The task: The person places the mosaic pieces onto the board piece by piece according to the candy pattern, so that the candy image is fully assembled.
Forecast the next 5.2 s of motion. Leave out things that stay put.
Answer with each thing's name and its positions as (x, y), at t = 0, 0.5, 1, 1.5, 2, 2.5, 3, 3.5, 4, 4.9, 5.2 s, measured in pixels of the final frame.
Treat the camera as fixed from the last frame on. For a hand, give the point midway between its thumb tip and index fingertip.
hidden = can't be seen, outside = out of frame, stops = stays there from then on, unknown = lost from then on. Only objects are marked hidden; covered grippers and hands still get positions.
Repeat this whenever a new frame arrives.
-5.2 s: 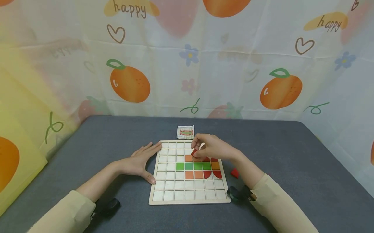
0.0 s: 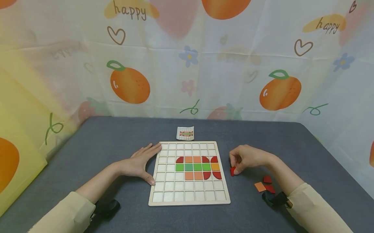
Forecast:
red quarter-circle tile: (233, 171) (225, 165) (210, 160) (196, 160) (180, 165) (180, 174) stops
right hand: (231, 170) (220, 166) (206, 161) (190, 159) (175, 163) (174, 171) (174, 172) (174, 173) (174, 174) (195, 151) (210, 152)

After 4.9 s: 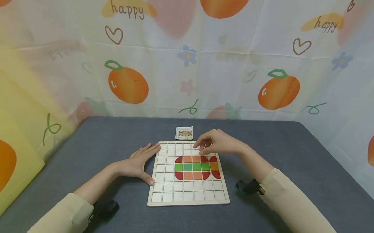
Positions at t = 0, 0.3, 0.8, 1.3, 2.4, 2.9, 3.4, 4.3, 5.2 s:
orange square tile: (259, 186) (259, 186) (259, 186) (259, 186) (257, 182) (253, 174) (237, 163) (188, 162) (170, 166)
right hand: (193, 151) (209, 152) (232, 166) (248, 179) (254, 182) (249, 175) (230, 162) (183, 161) (166, 162)

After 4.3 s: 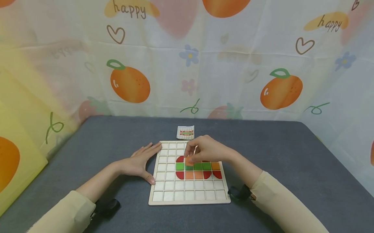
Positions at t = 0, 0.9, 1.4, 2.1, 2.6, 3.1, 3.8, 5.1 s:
orange square tile: (189, 161) (171, 165) stops
red quarter-circle tile: (268, 180) (268, 180) (268, 180) (268, 180) (268, 180) (268, 180) (268, 180) (265, 172)
right hand: (184, 160) (167, 162) (167, 165) (170, 161) (181, 153) (207, 147) (249, 160) (262, 172)

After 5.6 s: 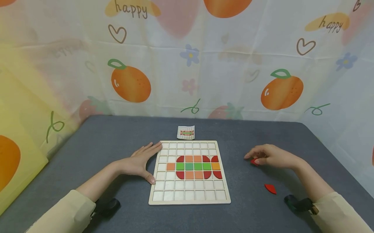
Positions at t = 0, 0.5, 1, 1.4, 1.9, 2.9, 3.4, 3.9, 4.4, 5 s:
red quarter-circle tile: (255, 162) (229, 155) (197, 148) (179, 149) (171, 157) stops
right hand: (245, 162) (220, 156) (189, 150) (174, 146) (165, 156) (166, 154) (178, 141) (200, 143) (228, 157) (255, 176)

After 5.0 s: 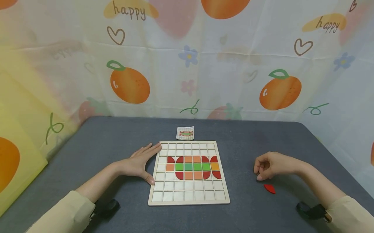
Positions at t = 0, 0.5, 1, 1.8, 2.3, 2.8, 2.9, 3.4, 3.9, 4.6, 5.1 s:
red quarter-circle tile: (270, 189) (268, 188) (262, 180) (231, 165) (205, 166) (179, 167) (174, 169) (170, 176) stops
right hand: (253, 176) (259, 186) (257, 181) (225, 167) (199, 165) (174, 165) (171, 166) (167, 172) (167, 172) (167, 171) (177, 155)

